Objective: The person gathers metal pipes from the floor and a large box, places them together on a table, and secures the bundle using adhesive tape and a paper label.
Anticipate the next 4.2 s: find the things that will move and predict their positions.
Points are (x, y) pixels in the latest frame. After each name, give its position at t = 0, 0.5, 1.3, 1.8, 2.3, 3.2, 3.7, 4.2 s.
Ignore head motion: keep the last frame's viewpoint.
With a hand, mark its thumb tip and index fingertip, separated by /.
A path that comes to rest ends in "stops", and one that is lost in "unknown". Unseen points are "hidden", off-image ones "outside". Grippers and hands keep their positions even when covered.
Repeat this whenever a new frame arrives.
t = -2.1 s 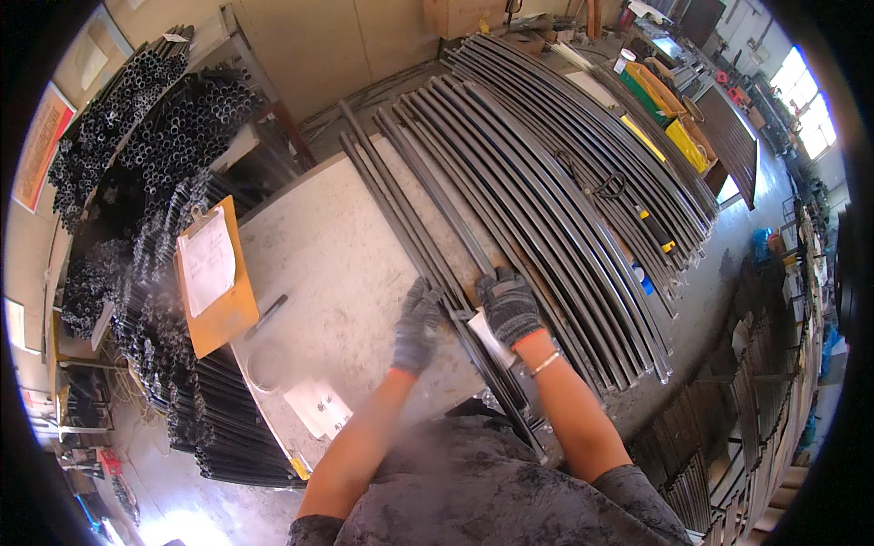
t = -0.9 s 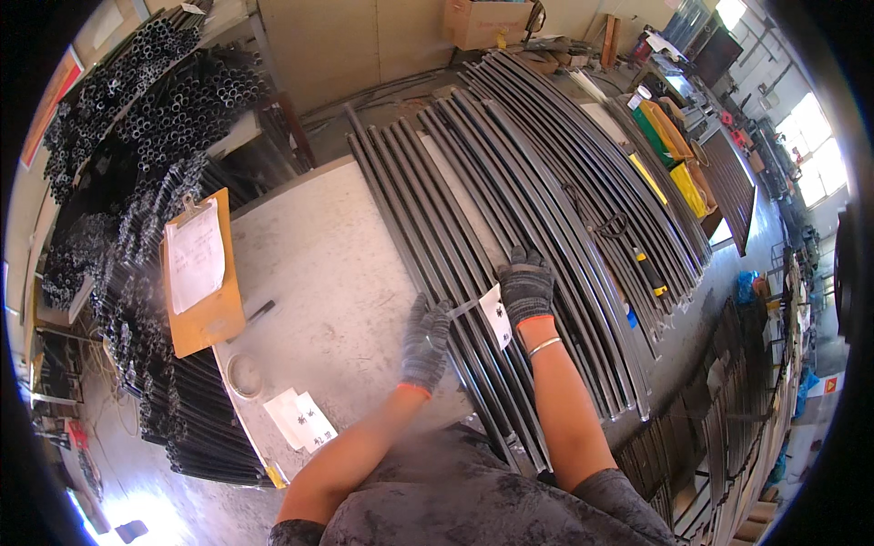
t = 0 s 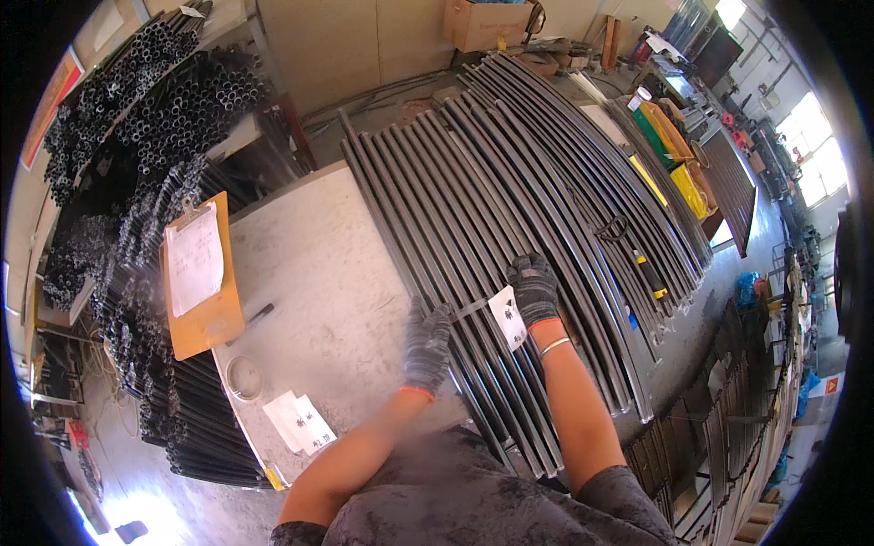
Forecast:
bundle of steel pipes with paper label: (464, 284) (460, 281) (445, 310) (451, 328) (444, 334) (403, 330) (401, 344) (395, 345)
single steel pipe: (516, 248) (515, 246) (460, 300) stops
left hand: (442, 322)/(423, 298) (430, 319)/(429, 306) (448, 345)/(460, 335) (453, 373)/(461, 376) (467, 368)/(480, 369) (435, 356)/(440, 348) (412, 379)/(413, 378) (422, 396)/(419, 385)
right hand: (509, 274)/(514, 267) (508, 266)/(515, 267) (486, 338)/(483, 322) (478, 393)/(469, 378) (473, 393)/(467, 381) (426, 388)/(418, 373) (456, 378)/(453, 370) (423, 382)/(423, 373)

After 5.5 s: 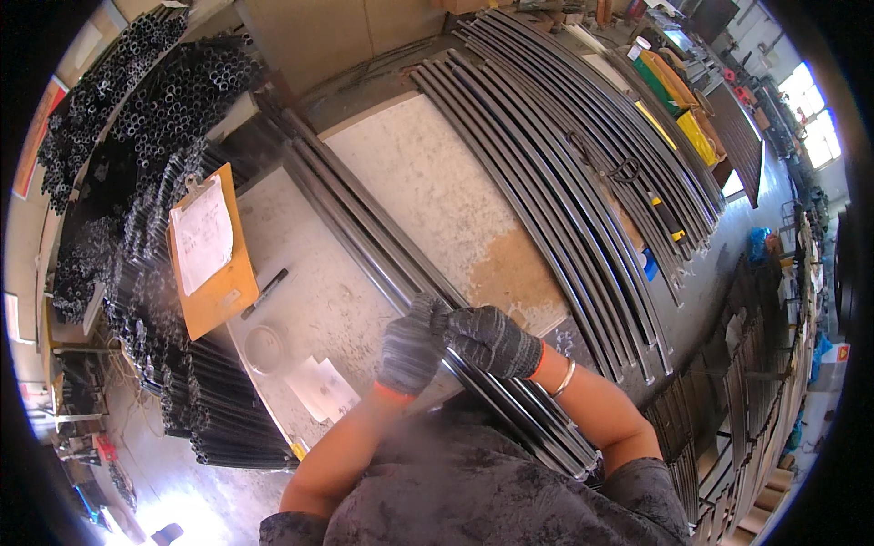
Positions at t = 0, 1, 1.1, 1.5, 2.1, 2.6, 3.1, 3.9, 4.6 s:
left hand: (435, 317)/(434, 308) (444, 331)/(453, 334) (438, 314)/(450, 321) (444, 341)/(454, 338) (446, 330)/(445, 334) (451, 336)/(447, 324) (452, 336)/(449, 325) (439, 334)/(436, 329) (357, 299)/(362, 292)
right hand: (449, 345)/(447, 335) (444, 333)/(438, 329) (437, 360)/(431, 341) (433, 348)/(429, 331) (452, 340)/(452, 325) (455, 341)/(454, 328) (458, 329)/(462, 312) (457, 342)/(460, 329) (444, 296)/(456, 261)

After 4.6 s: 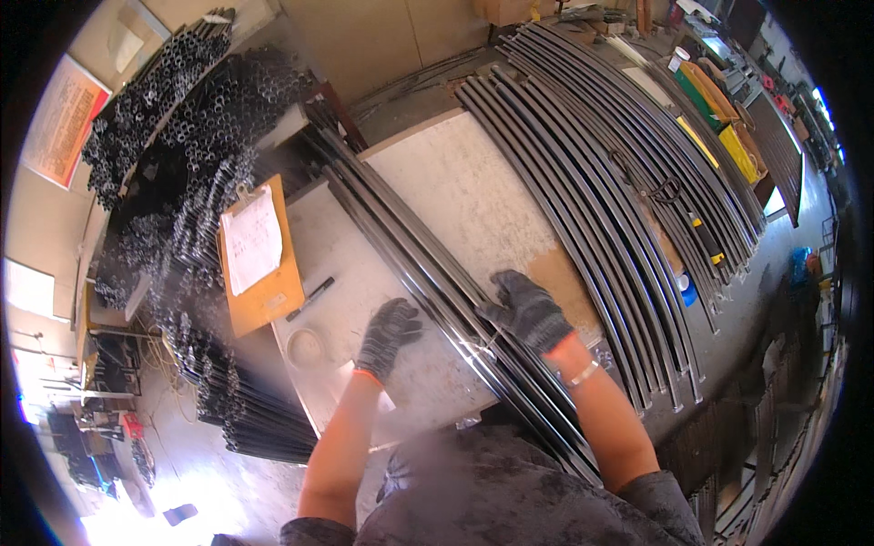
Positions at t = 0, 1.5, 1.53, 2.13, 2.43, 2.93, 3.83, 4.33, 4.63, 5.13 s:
bundle of steel pipes with paper label: (451, 303) (454, 472) (456, 476) outside outside outside outside outside outside outside
left hand: (402, 309)/(407, 302) (449, 394)/(465, 395) (451, 399)/(470, 400) (539, 485)/(542, 496) outside outside outside outside outside outside
right hand: (484, 310)/(498, 278) (451, 469)/(503, 453) (452, 475)/(504, 459) outside outside outside outside outside outside outside

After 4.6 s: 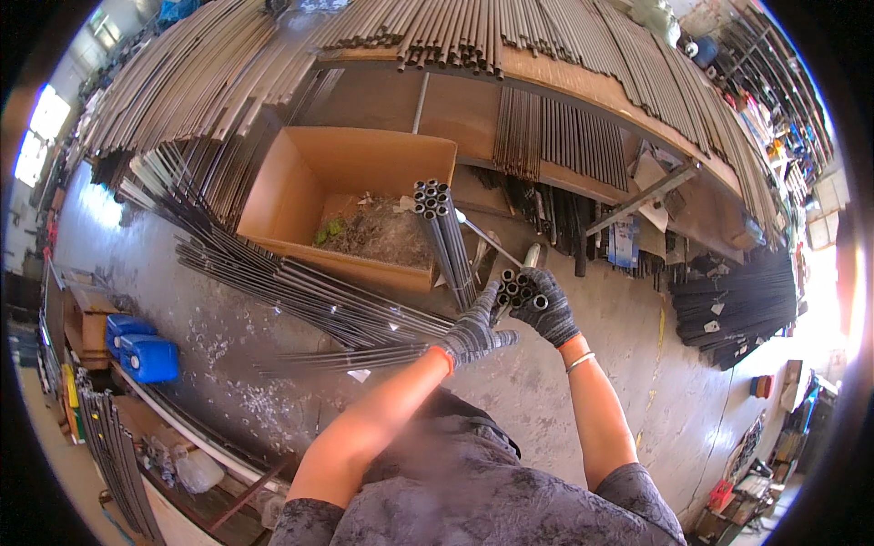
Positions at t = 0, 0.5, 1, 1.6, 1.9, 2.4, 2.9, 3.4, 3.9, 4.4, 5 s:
bundle of steel pipes with paper label: (519, 292) (472, 250) (477, 250) (480, 248) (478, 257) stops
short bundle of steel pipes with white tag: (348, 362) (348, 362) (348, 362) (348, 362) (348, 362) (348, 362) (348, 362) (348, 362) (333, 370) (338, 376) (308, 378)
short tied bundle of steel pipes: (369, 300) (369, 300) (369, 300) (369, 300) (369, 300) (369, 300) (369, 300) (369, 300) (370, 285) (371, 283) (333, 329)
left hand: (517, 336)/(493, 280) (479, 315)/(461, 267) (356, 403)/(344, 390) (357, 412)/(346, 402) (335, 427)/(323, 413) (310, 495)/(303, 487) (307, 485)/(302, 479) (292, 404)/(293, 407) (304, 370)/(307, 378) (298, 372)/(303, 374) (295, 388)/(298, 382)
right hand: (512, 309)/(524, 276) (481, 251)/(486, 222) (484, 237)/(476, 208) (482, 240)/(483, 201) (476, 317)/(481, 284) (430, 432)/(428, 413) (385, 390)/(387, 373) (332, 352)/(331, 328) (313, 277)/(299, 256) (315, 270)/(313, 252) (316, 330)/(310, 309)

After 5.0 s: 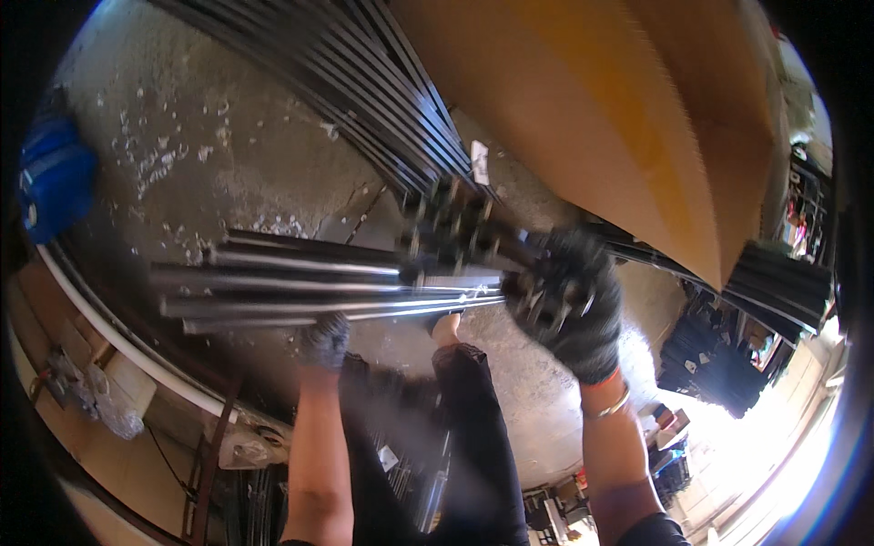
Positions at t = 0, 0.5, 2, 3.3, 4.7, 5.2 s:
short bundle of steel pipes with white tag: (341, 284) (571, 379) (697, 285) (664, 250) stops
short tied bundle of steel pipes: (505, 259) (618, 381) (687, 307) (673, 307) stops
large bundle of long thin metal rods: (348, 82) (348, 82) (348, 82) (249, 101) (592, 83) (582, 88)
left hand: (315, 307)/(319, 290) (620, 377)/(645, 359) (685, 335)/(702, 247) (255, 130)/(254, 95) (669, 174)/(664, 30) (296, 405)/(266, 352)
right hand: (526, 296)/(555, 243) (654, 440)/(693, 402) (658, 320)/(695, 337) (312, 97)/(340, 24) (652, 295)/(698, 269) (510, 429)/(520, 413)

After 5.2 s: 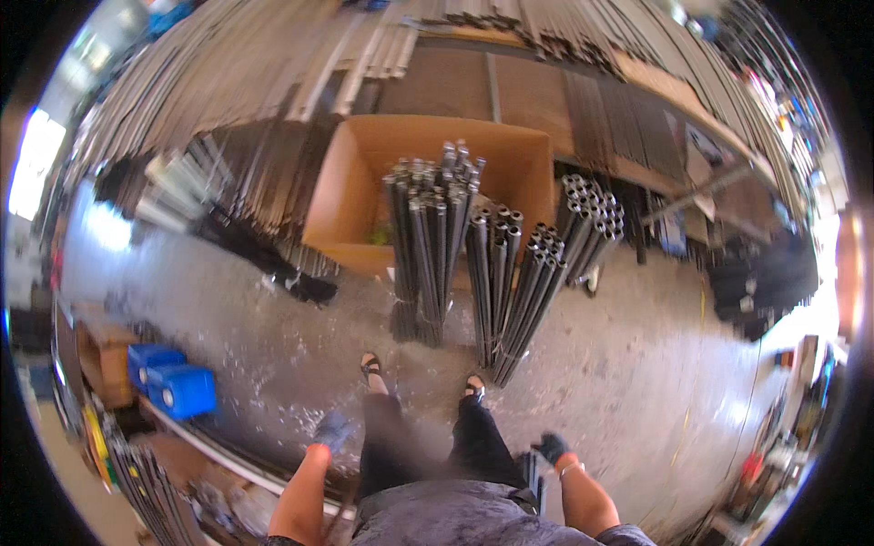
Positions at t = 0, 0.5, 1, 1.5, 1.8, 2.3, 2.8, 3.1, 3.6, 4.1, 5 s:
left hand: (358, 430)/(345, 416) (407, 513)/(393, 507) outside outside outside outside outside outside outside outside unknown
right hand: (531, 447)/(541, 436) (573, 365)/(576, 364) (428, 398)/(424, 391) (378, 407)/(378, 402) (293, 434)/(293, 430) outside outside outside unknown

